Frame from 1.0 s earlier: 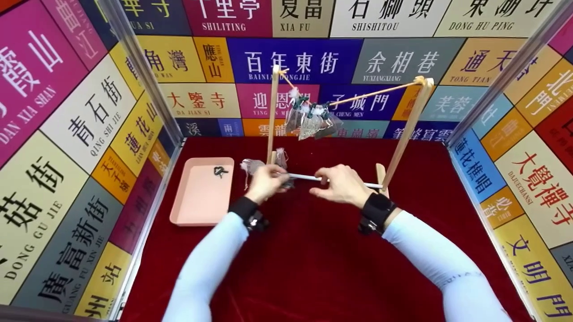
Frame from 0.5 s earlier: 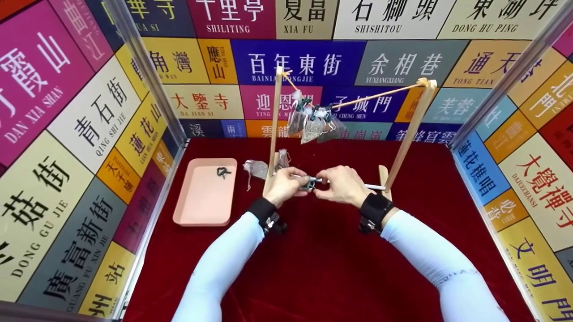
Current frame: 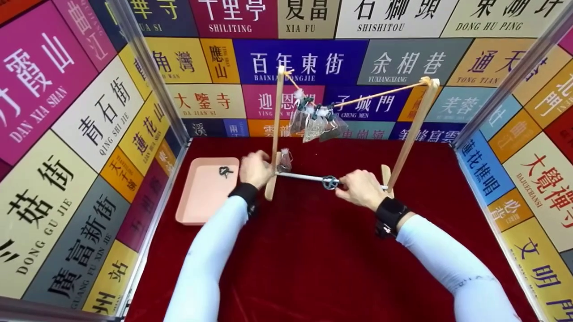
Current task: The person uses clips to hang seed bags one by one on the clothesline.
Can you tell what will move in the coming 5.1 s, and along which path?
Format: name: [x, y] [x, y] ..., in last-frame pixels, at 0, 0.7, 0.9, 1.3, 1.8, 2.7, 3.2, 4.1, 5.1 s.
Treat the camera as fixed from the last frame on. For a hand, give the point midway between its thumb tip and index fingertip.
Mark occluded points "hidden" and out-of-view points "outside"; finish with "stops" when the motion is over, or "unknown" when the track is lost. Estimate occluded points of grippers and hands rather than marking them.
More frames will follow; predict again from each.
dark green clip: [329, 182] [345, 194] [346, 197] [345, 191] [349, 150] [359, 107] [355, 116] [352, 113] [347, 115]
white mesh seed bag: [260, 168] [263, 169] [263, 169] [261, 176] [265, 181] [345, 158] [343, 136] [346, 136] [344, 131]
left hand: [277, 158] [267, 169] [262, 168] [262, 165] [272, 163] [347, 143] [350, 112] [350, 110] [246, 132]
right hand: [348, 187] [364, 199] [364, 200] [365, 194] [374, 153] [379, 104] [377, 107] [361, 114] [375, 157]

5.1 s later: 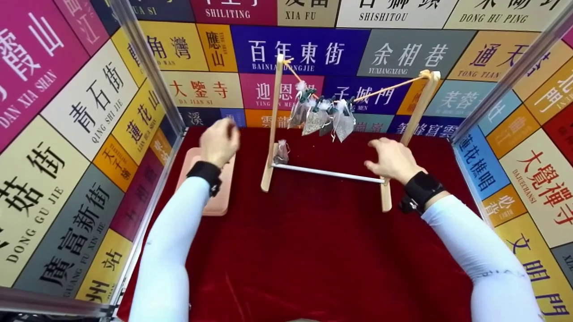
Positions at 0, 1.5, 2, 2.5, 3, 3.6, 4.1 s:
dark green clip: [222, 161] [222, 161] [241, 163] [260, 165] [281, 166] [318, 174] [328, 179]
left hand: [243, 122] [234, 172] [231, 177] [231, 179] [289, 159] [324, 168] [302, 154]
right hand: [373, 150] [361, 182] [357, 185] [354, 186] [332, 176] [330, 177] [348, 183]

